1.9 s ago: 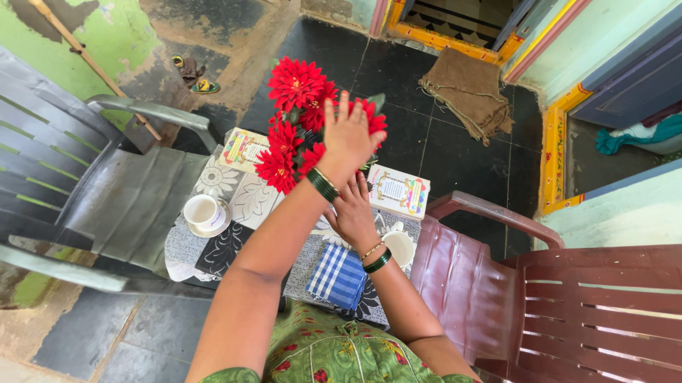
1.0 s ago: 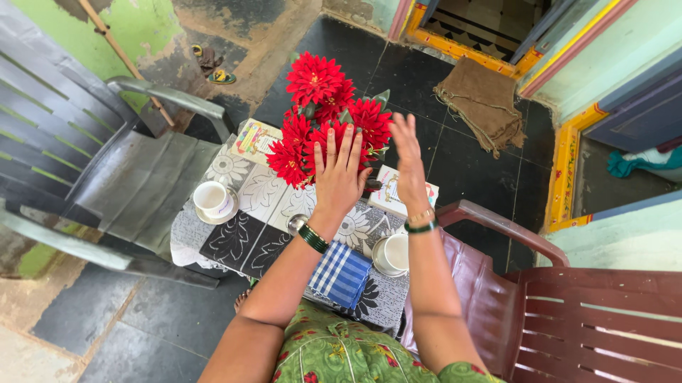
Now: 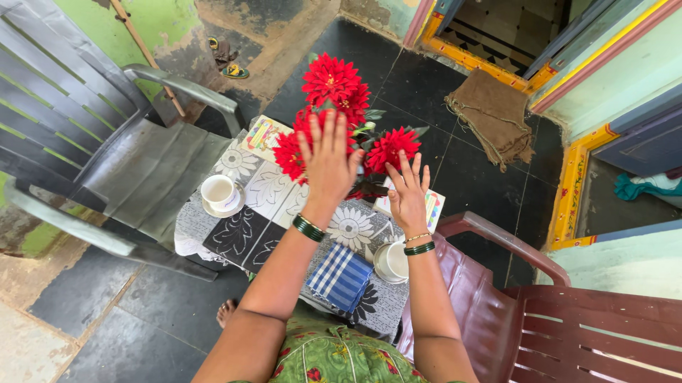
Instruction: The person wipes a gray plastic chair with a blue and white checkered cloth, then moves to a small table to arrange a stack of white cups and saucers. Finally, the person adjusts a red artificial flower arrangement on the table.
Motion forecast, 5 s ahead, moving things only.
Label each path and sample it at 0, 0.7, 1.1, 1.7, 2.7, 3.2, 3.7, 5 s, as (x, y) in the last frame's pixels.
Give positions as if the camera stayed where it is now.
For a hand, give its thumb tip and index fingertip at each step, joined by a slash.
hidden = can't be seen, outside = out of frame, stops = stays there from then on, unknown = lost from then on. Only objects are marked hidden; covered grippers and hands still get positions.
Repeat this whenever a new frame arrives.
red artificial flower arrangement: (343, 130) (326, 136) (304, 139) (314, 133) (337, 127) (340, 127) (346, 132) (334, 119)
left hand: (363, 149)/(340, 115) (305, 166)/(286, 129) (276, 180)/(264, 143) (272, 180)/(265, 144) (303, 127)/(317, 113) (314, 129)/(321, 126) (292, 140)/(292, 142) (305, 130)/(314, 117)
right hand: (388, 187)/(387, 163) (333, 198)/(354, 160) (285, 206)/(315, 171) (284, 184)/(312, 162) (316, 167)/(345, 134) (320, 164)/(334, 143) (350, 155)/(361, 162) (335, 153)/(345, 145)

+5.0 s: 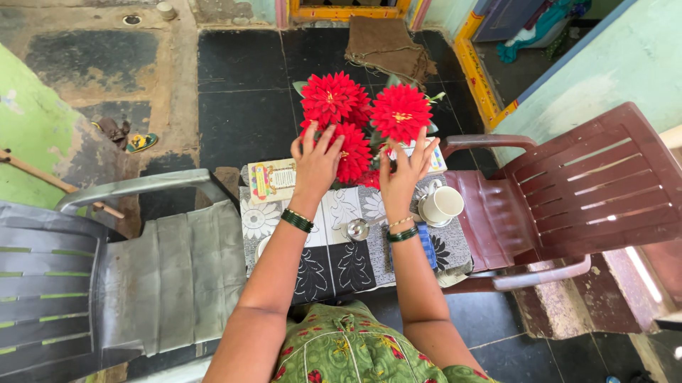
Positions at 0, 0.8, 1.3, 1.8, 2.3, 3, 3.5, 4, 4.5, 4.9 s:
red artificial flower arrangement: (362, 128) (362, 130) (363, 133) (377, 135) (368, 138) (372, 134) (375, 124) (365, 133) (362, 134) (363, 140)
left hand: (341, 152)/(341, 136) (324, 146)/(317, 131) (326, 146)/(319, 131) (336, 159)/(324, 138) (339, 165)/(328, 141) (385, 163)/(377, 134) (406, 147)/(420, 117) (400, 146)/(412, 129) (378, 170)/(396, 154) (381, 196)/(397, 179)
right hand: (382, 155)/(387, 143) (346, 171)/(343, 168) (366, 182)/(364, 182) (389, 180)/(392, 185) (378, 185)/(383, 175) (421, 165)/(436, 147) (414, 172)/(433, 150) (403, 186)/(416, 165) (403, 177)/(408, 175) (409, 159)/(412, 157)

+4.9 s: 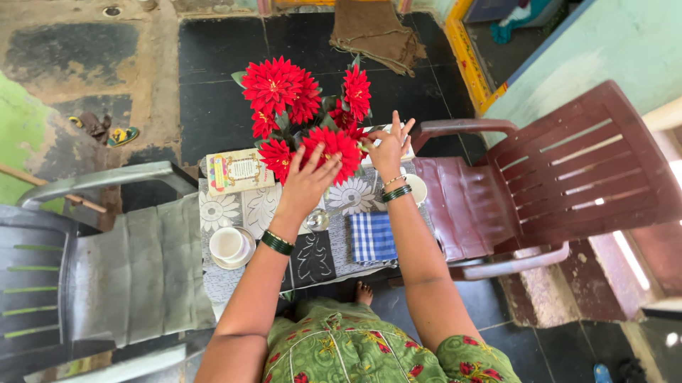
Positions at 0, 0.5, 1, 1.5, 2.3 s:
red artificial flower arrangement: (309, 122) (316, 121) (325, 117) (323, 111) (317, 112)
left hand: (325, 178)/(340, 161) (355, 182)/(366, 170) (355, 164)/(343, 152) (354, 140)/(360, 122) (348, 163)/(335, 129)
right hand: (363, 141)/(367, 139) (358, 152)/(365, 141) (386, 125)/(382, 120) (370, 139)/(367, 132) (349, 136)/(355, 134)

